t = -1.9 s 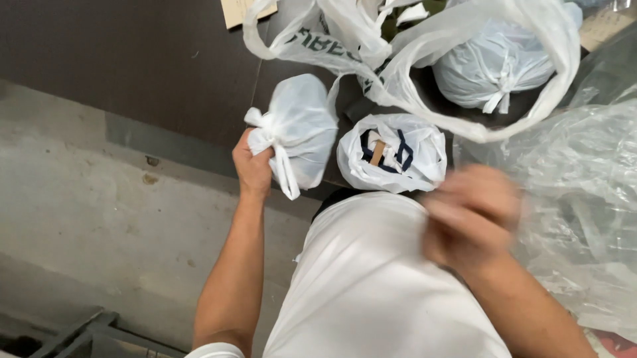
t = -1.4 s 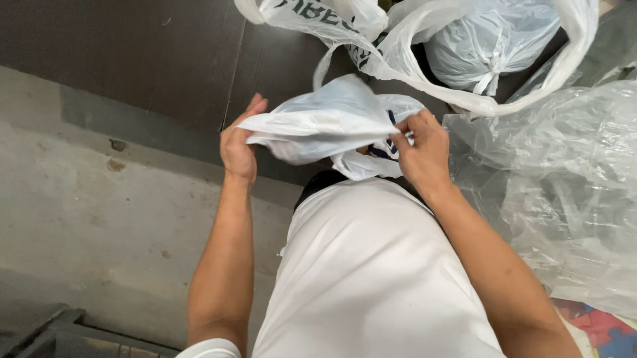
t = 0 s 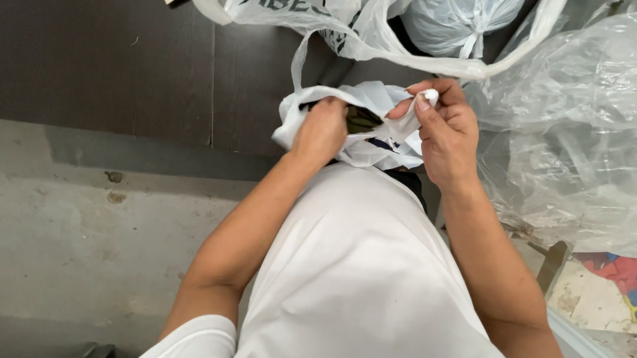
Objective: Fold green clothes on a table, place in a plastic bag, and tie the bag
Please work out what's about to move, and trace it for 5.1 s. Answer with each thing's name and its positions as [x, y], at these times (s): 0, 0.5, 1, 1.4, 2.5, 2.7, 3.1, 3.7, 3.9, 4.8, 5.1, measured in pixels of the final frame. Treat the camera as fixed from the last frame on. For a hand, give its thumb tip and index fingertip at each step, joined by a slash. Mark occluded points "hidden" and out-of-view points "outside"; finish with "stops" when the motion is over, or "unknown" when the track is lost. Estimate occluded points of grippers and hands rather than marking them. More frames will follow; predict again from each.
small white plastic bag of clothes: [343, 114] [353, 111] [320, 128] [305, 102] [324, 129] [319, 123] [315, 127] [316, 127] [318, 129] [324, 131] [324, 131]
left hand: [343, 116]/[349, 112] [346, 132]/[345, 103] [274, 184]/[285, 179] [310, 168]/[335, 163] [279, 125]/[276, 126] [282, 128]/[280, 127] [297, 122]/[312, 109] [306, 131]/[317, 119] [310, 133]/[322, 123] [321, 132]/[317, 126] [321, 137]/[318, 125]
right hand: [415, 100]/[412, 92] [432, 104]/[407, 124] [454, 118]/[453, 122] [308, 131]/[296, 130] [384, 123]/[378, 123] [373, 129]/[368, 127] [322, 142]/[333, 95] [322, 143]/[329, 123] [326, 144]/[329, 124] [333, 139]/[340, 125] [340, 138]/[339, 125]

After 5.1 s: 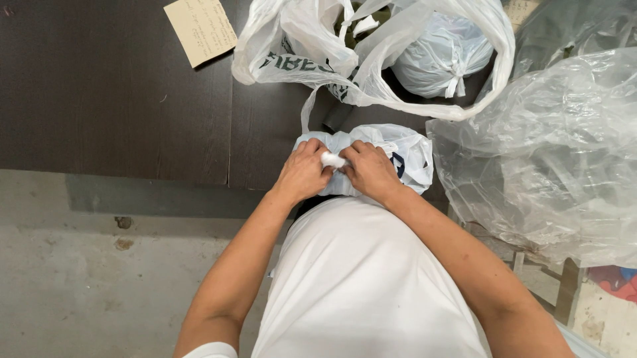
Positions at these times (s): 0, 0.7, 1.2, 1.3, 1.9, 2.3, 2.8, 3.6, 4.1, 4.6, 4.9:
small white plastic bag of clothes: [333, 164] [248, 182] [371, 30] [385, 10] hidden hidden hidden hidden hidden hidden hidden
large white carrier bag with green lettering: [326, 52] [359, 27] [374, 23] [405, 8] [384, 10] outside [362, 49] stops
small bluish-white plastic bag of green clothes: hidden hidden outside outside outside outside [570, 95] [460, 154] [428, 151] [428, 148] [436, 146]
olive green shirt: hidden hidden hidden hidden hidden hidden hidden hidden [428, 168] [444, 166] [452, 157]
left hand: [331, 169]/[327, 160] [300, 161]/[297, 136] [379, 60]/[356, 24] [385, 62]/[366, 39] [423, 120]/[428, 111] [536, 96]/[547, 91] [517, 163]/[506, 138] [458, 174]/[465, 170] [407, 166]/[405, 164] [420, 172]/[432, 156] [429, 163]/[434, 153]
right hand: [348, 170]/[346, 159] [469, 62]/[477, 39] [534, 55]/[497, 42] [561, 42]/[497, 58] outside outside outside [525, 153]/[506, 149] [459, 163]/[464, 160] [482, 169]/[476, 141] [479, 172]/[476, 142]

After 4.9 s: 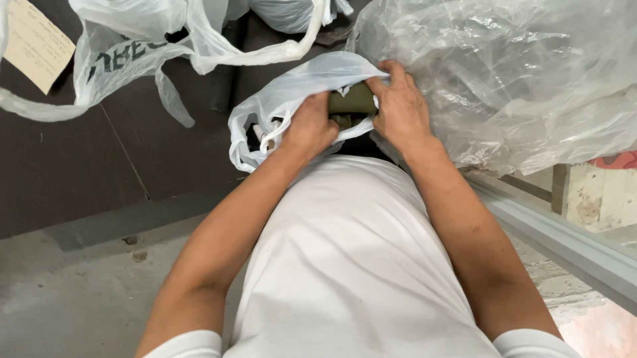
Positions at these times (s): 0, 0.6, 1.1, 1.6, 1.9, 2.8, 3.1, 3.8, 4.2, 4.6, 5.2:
small bluish-white plastic bag of green clothes: [323, 99] [304, 94] stops
olive green shirt: [350, 104] [359, 96] [396, 105] [417, 95] [434, 96] [443, 108] [438, 107] [440, 101] [446, 101] [428, 103] [414, 102]
white handwritten paper tag: hidden hidden [364, 124] [355, 124] [365, 124] [395, 136] [395, 135] [396, 127] [407, 132] [387, 115] [382, 114]
black fabric tie strip: hidden hidden [391, 121] [406, 113] [420, 117] [434, 131] [436, 131] [438, 124] [442, 122] [432, 119] [415, 113]
left hand: [328, 120]/[332, 105] [350, 122]/[327, 88] [361, 137]/[353, 123] [348, 108]/[343, 101] [353, 98]/[350, 87] [379, 109]/[378, 100] [380, 106]/[371, 94] [359, 120]/[377, 97] [377, 137]/[394, 127] [360, 96]/[369, 115] [384, 104]/[383, 104]
right hand: [384, 112]/[369, 79] [361, 119]/[370, 73] [409, 94]/[393, 79] [427, 90]/[416, 78] [427, 109]/[424, 78] [468, 110]/[439, 69] [456, 99]/[432, 62] [462, 89]/[424, 47] [463, 90]/[420, 47] [458, 88]/[423, 60] [427, 79]/[397, 72]

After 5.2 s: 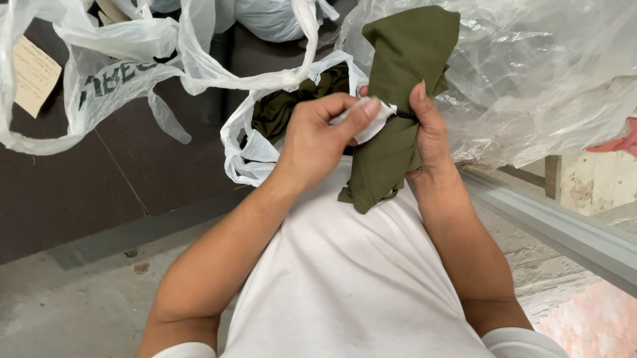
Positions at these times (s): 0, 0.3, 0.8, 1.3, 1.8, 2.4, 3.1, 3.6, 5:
olive green shirt: [403, 104] [401, 103] [427, 101] [446, 100] [454, 107] [471, 118] [459, 137] [408, 108] [352, 108]
white handwritten paper tag: [372, 119] [368, 116] [372, 112] [399, 101] [387, 122] [374, 141] [365, 152] [343, 120] hidden
black fabric tie strip: [405, 115] hidden hidden hidden hidden [424, 121] [401, 141] [387, 127] [353, 121]
left hand: [374, 110]/[373, 110] [363, 86]/[368, 112] [390, 113]/[379, 103] [382, 123]/[373, 94] [373, 122]/[372, 116] [366, 142]/[366, 124] [393, 152]/[389, 150] [358, 120]/[350, 96] [339, 128]/[324, 101]
right hand: [414, 82]/[384, 76] [404, 92]/[389, 79] [399, 106]/[412, 74] [430, 105]/[440, 78] [425, 103]/[427, 94] [437, 112]/[438, 104] [409, 146]/[443, 108] [431, 121]/[415, 85] [410, 130]/[406, 128]

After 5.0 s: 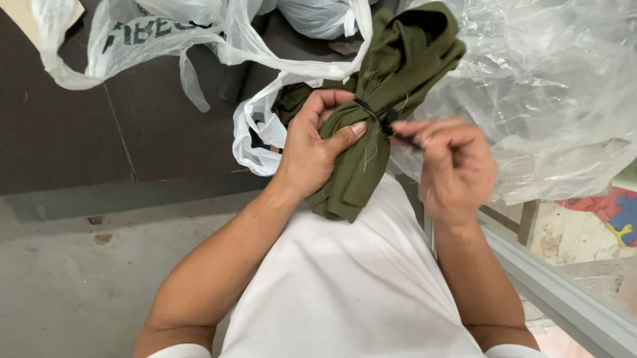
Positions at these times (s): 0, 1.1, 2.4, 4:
olive green shirt: [378, 109] [237, 153] [127, 118] [4, 102]
black fabric tie strip: [383, 119] [185, 199] hidden [85, 164]
left hand: [363, 126]/[352, 98] [219, 175]/[215, 147] [80, 140]/[61, 136] outside
right hand: [438, 138]/[431, 137] [289, 215]/[295, 190] [204, 137]/[212, 122] [123, 58]/[112, 49]

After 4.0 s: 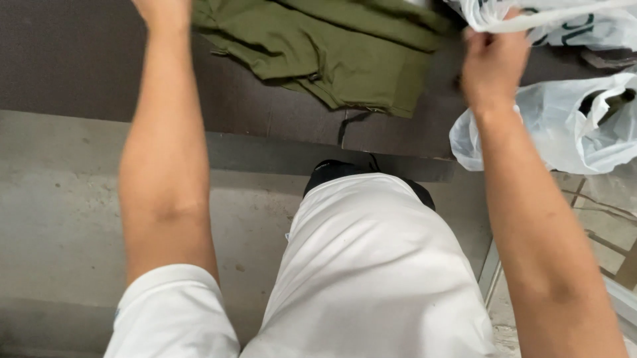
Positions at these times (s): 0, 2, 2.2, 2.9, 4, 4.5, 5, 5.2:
olive green shirt: [323, 50] outside [316, 55] [317, 59] [330, 6] [312, 31] [313, 35] [359, 46]
left hand: [255, 24]/[247, 4] outside [153, 93]/[159, 78] [244, 78]/[254, 72] outside [244, 84]/[213, 52] [220, 47]/[205, 43] [330, 39]/[319, 18]
right hand: [469, 33]/[473, 23] outside [460, 128]/[464, 115] [404, 92]/[401, 89] [413, 12]/outside [401, 109]/[403, 93] [402, 108]/[412, 96] [406, 105]/[407, 91]

